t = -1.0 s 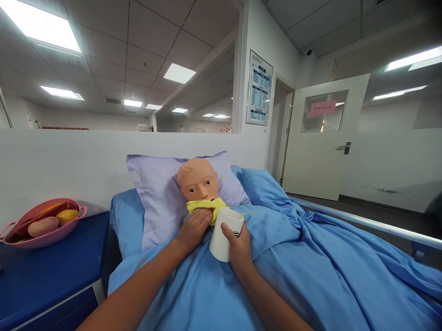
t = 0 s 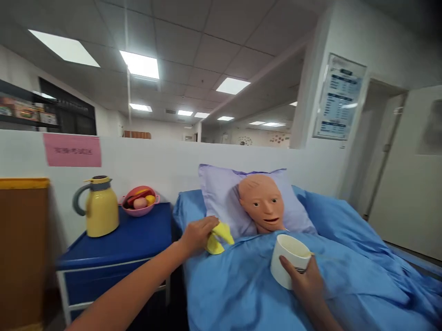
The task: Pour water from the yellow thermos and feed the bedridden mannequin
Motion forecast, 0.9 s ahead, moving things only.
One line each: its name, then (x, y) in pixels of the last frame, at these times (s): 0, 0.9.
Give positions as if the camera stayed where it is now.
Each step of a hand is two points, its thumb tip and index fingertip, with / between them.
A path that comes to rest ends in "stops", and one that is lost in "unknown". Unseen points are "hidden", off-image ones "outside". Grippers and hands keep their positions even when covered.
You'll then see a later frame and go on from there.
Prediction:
yellow cloth: (219, 238) (137, 229)
white mug with straw: (290, 261) (158, 218)
left hand: (210, 229)/(218, 224) (134, 232)/(142, 228)
right hand: (279, 251)/(290, 248) (152, 215)/(163, 209)

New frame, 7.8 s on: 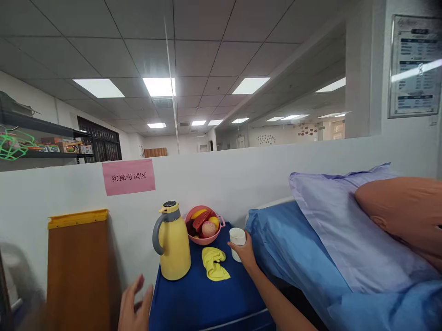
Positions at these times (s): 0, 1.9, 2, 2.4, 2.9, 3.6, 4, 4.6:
yellow thermos: (173, 243) hidden hidden outside outside outside hidden hidden
left hand: (150, 270)/(143, 265) (346, 137)/(240, 198) (384, 149)/(253, 206) outside/(293, 245) outside/(315, 276) outside/(323, 288) unknown

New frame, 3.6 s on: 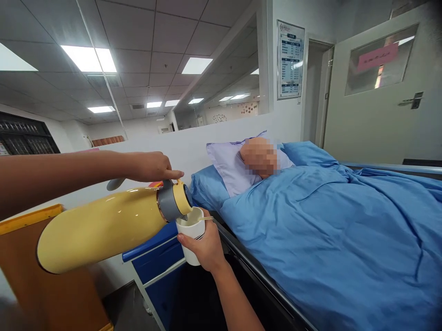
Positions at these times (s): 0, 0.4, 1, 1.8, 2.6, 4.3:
white mug with straw: (192, 236) (188, 238) (189, 241) (187, 245) (189, 247) (206, 237)
yellow thermos: (112, 227) hidden hidden (112, 216) (122, 215) (133, 216)
right hand: (178, 235)/(190, 210) (175, 237)/(186, 213) (176, 240)/(186, 216) (173, 244)/(184, 219) (175, 242)/(185, 222) (199, 231)/(205, 219)

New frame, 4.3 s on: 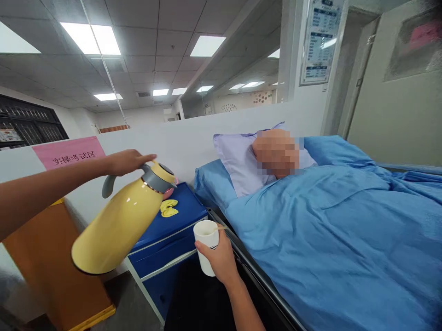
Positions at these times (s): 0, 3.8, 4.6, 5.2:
yellow cloth: (168, 208) hidden (285, 195) (284, 196)
white mug with straw: (207, 247) (311, 178) (309, 186) (307, 185)
right hand: (198, 240)/(207, 224) (312, 174)/(302, 172) (307, 181)/(295, 178) (308, 181)/(294, 177)

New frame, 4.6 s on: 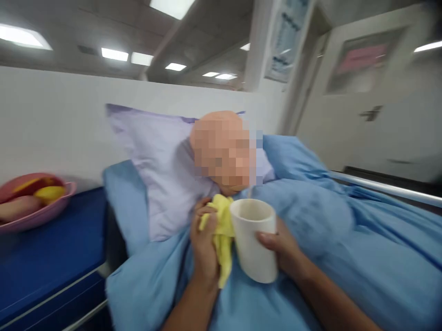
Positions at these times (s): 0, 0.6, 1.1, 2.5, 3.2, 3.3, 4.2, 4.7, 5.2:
yellow cloth: (221, 230) (219, 230) (220, 231) (220, 231) (221, 231) (220, 231) (221, 231) (211, 232) (259, 168)
white mug with straw: (254, 240) (251, 238) (252, 238) (251, 231) (247, 229) (247, 230) (248, 229) (257, 235) (275, 228)
left hand: (212, 211)/(213, 213) (217, 211)/(208, 205) (219, 209)/(208, 204) (213, 206)/(208, 204) (212, 208)/(207, 207) (212, 208)/(207, 207) (214, 207)/(204, 204) (213, 213)/(193, 203) (251, 188)/(268, 173)
right hand: (253, 234)/(235, 211) (255, 234)/(234, 208) (251, 231)/(234, 210) (252, 216)/(232, 202) (255, 217)/(229, 202) (253, 217)/(229, 202) (255, 216)/(234, 205) (257, 218)/(239, 206) (276, 215)/(267, 197)

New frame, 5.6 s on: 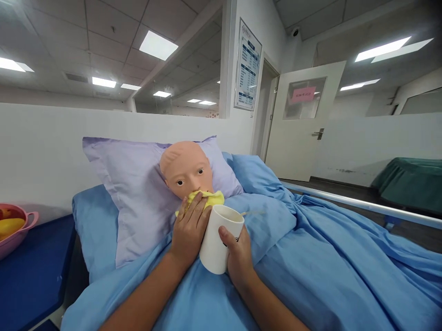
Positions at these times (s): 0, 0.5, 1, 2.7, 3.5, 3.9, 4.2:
yellow cloth: (206, 200) (215, 199) (206, 203) (203, 214) (181, 228) stops
white mug with straw: (221, 239) (220, 241) (223, 241) (222, 240) (207, 252) (204, 257) (205, 256)
left hand: (207, 215)/(212, 205) (207, 214)/(216, 203) (209, 223)/(215, 211) (201, 231)/(204, 222) (180, 237)/(176, 228) stops
right hand: (220, 224)/(220, 211) (218, 225)/(218, 211) (221, 227)/(222, 214) (211, 230)/(216, 219) (196, 242)/(198, 227) (195, 247)/(193, 233) (197, 244)/(194, 232)

